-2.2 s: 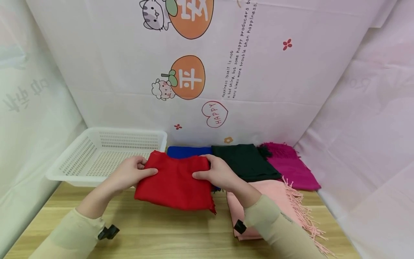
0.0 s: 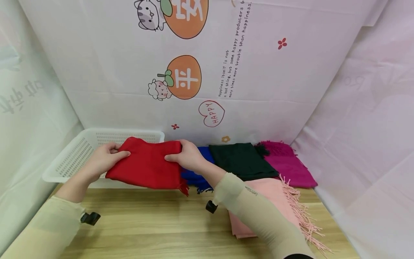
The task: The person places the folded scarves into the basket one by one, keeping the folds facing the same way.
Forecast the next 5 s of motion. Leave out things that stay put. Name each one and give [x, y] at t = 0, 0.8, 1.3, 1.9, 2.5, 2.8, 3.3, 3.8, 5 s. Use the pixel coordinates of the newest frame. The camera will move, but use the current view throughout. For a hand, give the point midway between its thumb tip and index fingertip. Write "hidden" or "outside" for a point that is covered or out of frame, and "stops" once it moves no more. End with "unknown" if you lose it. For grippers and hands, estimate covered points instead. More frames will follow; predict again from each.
red folded scarf: [146, 164] [139, 161] [136, 159] [133, 157] [127, 157] [126, 157] [123, 157] [121, 157] [116, 159]
left hand: [131, 154] [124, 150] [121, 148] [117, 147] [111, 147] [109, 147] [107, 147] [103, 148] [97, 150]
right hand: [173, 152] [166, 150] [164, 147] [160, 147] [155, 147] [155, 147] [151, 146] [147, 147] [141, 150]

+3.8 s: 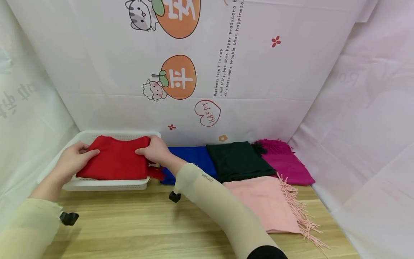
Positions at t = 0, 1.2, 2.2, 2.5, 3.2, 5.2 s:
red folded scarf: [116, 159] [112, 161] [111, 161] [111, 161] [113, 163] [113, 167]
left hand: [98, 150] [93, 152] [92, 155] [92, 155] [93, 159] unknown
right hand: [143, 148] [137, 151] [134, 151] [134, 151] [134, 152] [134, 160]

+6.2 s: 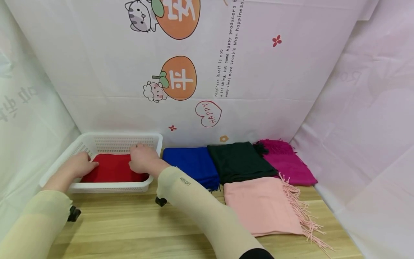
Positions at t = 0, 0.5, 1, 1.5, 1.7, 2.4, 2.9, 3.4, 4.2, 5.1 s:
right hand: [135, 158] [138, 154] [141, 153] [143, 156] [145, 157] [153, 161] [162, 162] [171, 163] [182, 163] [198, 165]

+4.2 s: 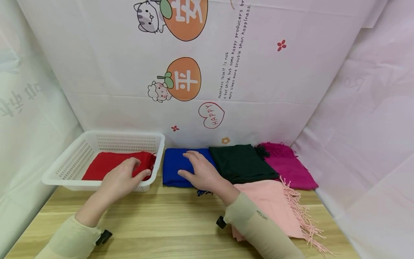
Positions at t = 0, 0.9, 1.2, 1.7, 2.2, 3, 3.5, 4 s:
left hand: [149, 168] [153, 170] [155, 170] [161, 170] [170, 172] [180, 176] [189, 178] [201, 183]
right hand: [185, 163] [200, 165] [204, 166] [209, 168] [214, 168] [224, 170] [230, 171] [236, 174]

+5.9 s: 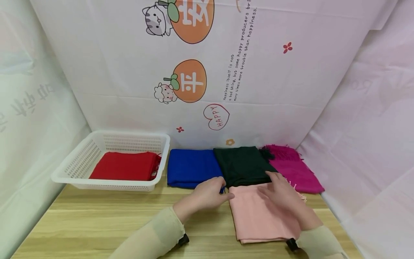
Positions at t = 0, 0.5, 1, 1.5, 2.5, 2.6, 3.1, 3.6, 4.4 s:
left hand: [234, 192] [237, 195] [237, 198] [239, 198] [239, 203] [239, 203] [239, 203] [242, 202] [243, 207]
right hand: [266, 180] [274, 182] [280, 189] [283, 194] [286, 199] [285, 199] [283, 198] [283, 192] [283, 193]

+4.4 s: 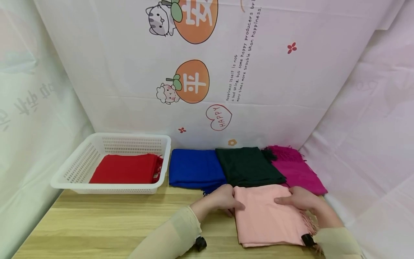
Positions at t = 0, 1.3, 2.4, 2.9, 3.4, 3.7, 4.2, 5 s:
light pink fringed scarf: [270, 215] [268, 215] [261, 213] [258, 212] [254, 211] [251, 211] [247, 211] [238, 207]
left hand: [245, 209] [244, 204] [239, 197] [236, 195] [232, 195] [229, 194] [224, 193] [217, 189]
right hand: [286, 195] [283, 198] [278, 194] [273, 194] [271, 195] [269, 198] [264, 197] [258, 197]

